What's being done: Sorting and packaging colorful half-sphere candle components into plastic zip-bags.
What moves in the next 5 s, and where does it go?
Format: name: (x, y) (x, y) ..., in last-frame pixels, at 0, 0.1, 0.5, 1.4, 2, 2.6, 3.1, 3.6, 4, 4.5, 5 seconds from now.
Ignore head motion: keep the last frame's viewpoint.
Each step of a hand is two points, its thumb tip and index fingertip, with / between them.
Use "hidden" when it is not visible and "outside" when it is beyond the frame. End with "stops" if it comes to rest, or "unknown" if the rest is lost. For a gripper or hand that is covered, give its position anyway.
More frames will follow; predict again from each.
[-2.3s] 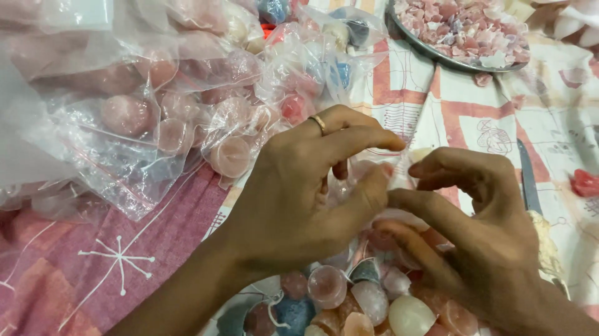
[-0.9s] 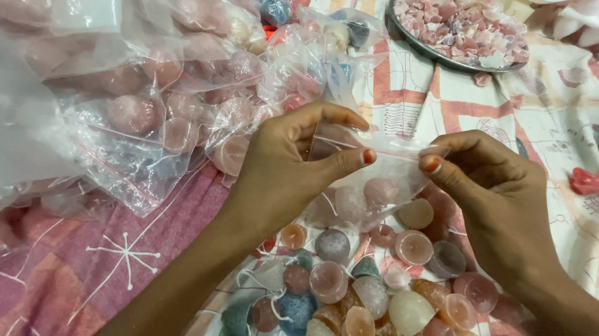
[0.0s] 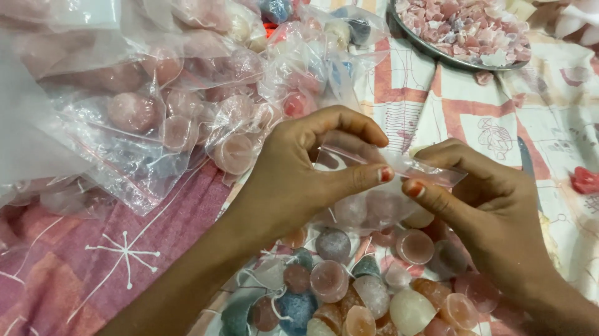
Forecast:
clear zip-bag of pink candle halves: (374, 185) (376, 187) (381, 194) (363, 178) (343, 173) (308, 90) (286, 86) stops
left hand: (384, 177)/(377, 143) (387, 184)/(381, 155) (395, 191)/(381, 163) (364, 153)/(354, 156) (343, 131)/(350, 138) (269, 97)/(305, 38) (353, 205)/(360, 203) (354, 194)/(360, 180) (356, 194)/(363, 168) (357, 203)/(362, 183) (351, 202)/(363, 190)
right hand: (412, 187)/(412, 177) (411, 188)/(410, 178) (416, 195)/(412, 187) (428, 168)/(426, 173) (446, 160)/(440, 154) (441, 154)/(437, 137) (397, 191)/(386, 205) (468, 181)/(421, 156) (460, 163)/(435, 140) (433, 200)/(396, 175) (509, 213)/(464, 210)

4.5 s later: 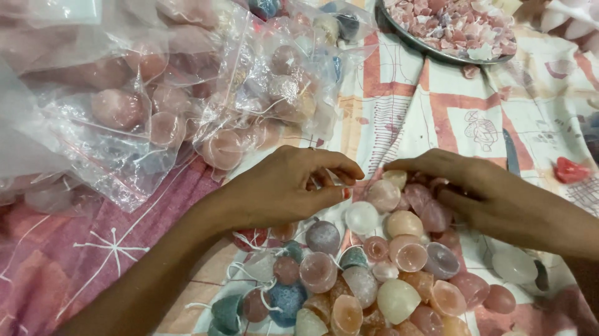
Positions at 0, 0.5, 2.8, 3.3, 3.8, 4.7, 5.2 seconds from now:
frosted plastic bag: hidden hidden hidden hidden (410, 155) (428, 138) (420, 103)
beige candle half with wick: (481, 223) (473, 227) (435, 263) stops
left hand: (351, 196)/(356, 176) (345, 195)/(357, 184) (344, 182)/(354, 175) (344, 179)/(357, 173) (364, 146)/(363, 156) (358, 133)/(347, 130) (373, 150)/(352, 146)
right hand: (427, 193)/(391, 169) (501, 205)/(458, 203) unknown

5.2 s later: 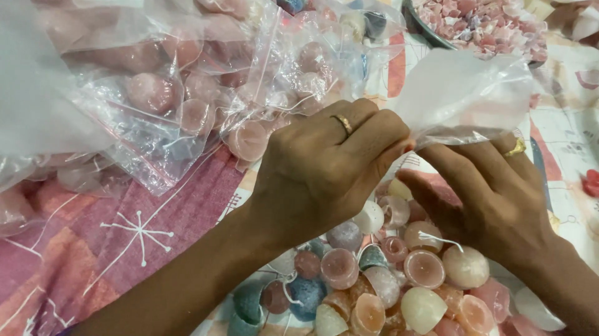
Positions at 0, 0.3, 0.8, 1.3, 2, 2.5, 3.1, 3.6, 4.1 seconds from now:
frosted plastic bag: (463, 98) (446, 101) (441, 95) (438, 95) (391, 95) (397, 134) (401, 175) (391, 169) (380, 154)
beige candle half with wick: (465, 266) (465, 266) (465, 266) (465, 266) (465, 266) (465, 266) (465, 266) (465, 266) (479, 204)
left hand: (413, 144)/(393, 138) (414, 165)/(402, 152) (406, 147)/(393, 147) (405, 174)/(421, 161) (422, 202)/(442, 189) (439, 210)/(501, 161) (415, 266)/(459, 123) (393, 248)/(445, 106) (397, 219)/(423, 90)
right hand: (406, 177)/(425, 142) (404, 196)/(427, 152) (468, 142)/(465, 146) (471, 137)/(433, 172) (432, 170)/(418, 106) (457, 167)/(405, 161) (429, 221)/(415, 189) (498, 257)/(471, 231) (475, 233)/(475, 202)

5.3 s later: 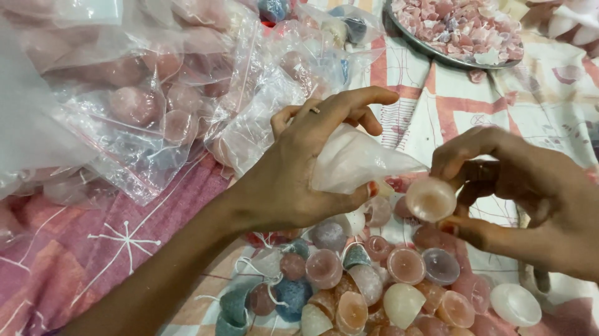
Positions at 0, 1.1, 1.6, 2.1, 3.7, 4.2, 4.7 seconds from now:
frosted plastic bag: (348, 159) (338, 152) (343, 155) (343, 178) (351, 164) stops
pale yellow candle half: (403, 304) (403, 304) (405, 244) hidden hidden hidden hidden
large white candle half: (516, 304) (516, 304) (516, 304) (516, 304) (510, 295) (495, 267) (473, 225)
cream candle half: hidden hidden hidden hidden outside (515, 328) (503, 249)
left hand: (365, 211)/(389, 98) (361, 166)/(387, 96) (370, 185)/(394, 104) (353, 143)/(392, 102) (326, 170)/(366, 147) (329, 167)/(372, 136) (329, 167)/(378, 135)
right hand: (442, 230)/(430, 188) (438, 288)/(419, 275) (430, 277)/(408, 228) (367, 198)/(367, 173) (528, 307)/(501, 253) (529, 328)/(544, 315) (538, 266)/(533, 237)

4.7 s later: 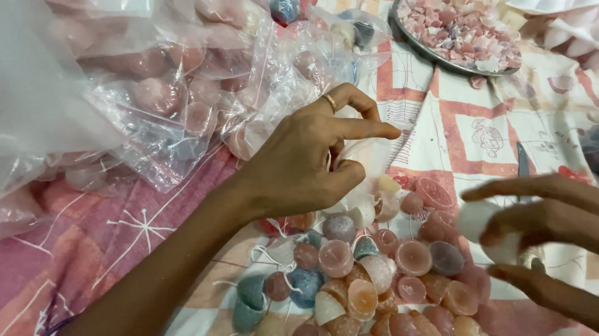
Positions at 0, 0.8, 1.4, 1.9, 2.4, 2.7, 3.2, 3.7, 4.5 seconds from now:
frosted plastic bag: (365, 163) (337, 154) (331, 148) (336, 146) (352, 148) (353, 154) (351, 122) (367, 119) (380, 111)
small white candle half: (331, 202) (331, 202) (331, 202) (337, 194) (408, 121) hidden hidden hidden hidden
small white candle half: (361, 212) (361, 212) hidden hidden (400, 152) hidden hidden hidden hidden
left hand: (345, 165)/(392, 137) (336, 129)/(373, 91) (312, 112)/(351, 100) (332, 118)/(359, 103) (342, 127)/(378, 99) (344, 130)/(377, 87) (379, 134)/(364, 50) (367, 121)/(374, 96) (336, 75)/(373, 47)
right hand: (534, 260)/(530, 233) (358, 161)/(348, 137) (350, 219)/(326, 192) (362, 207)/(345, 183) (408, 141)/(423, 113) (374, 177)/(356, 148) (377, 166)/(387, 152) (427, 134)/(455, 104) (403, 143)/(381, 138)

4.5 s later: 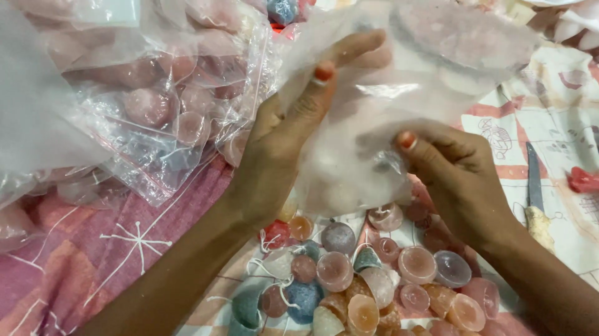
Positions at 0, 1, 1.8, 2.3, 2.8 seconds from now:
frosted plastic bag: (379, 112) (390, 163) (376, 122) hidden hidden
left hand: (323, 76)/(368, 42) (321, 141)/(358, 143) (334, 99)/(348, 75) (248, 23)/(237, 31) (262, 37)/(259, 36)
right hand: (405, 146)/(382, 140) (422, 150)/(415, 144) (474, 101)/(439, 93) (449, 99)/(431, 97) (409, 120)/(384, 120)

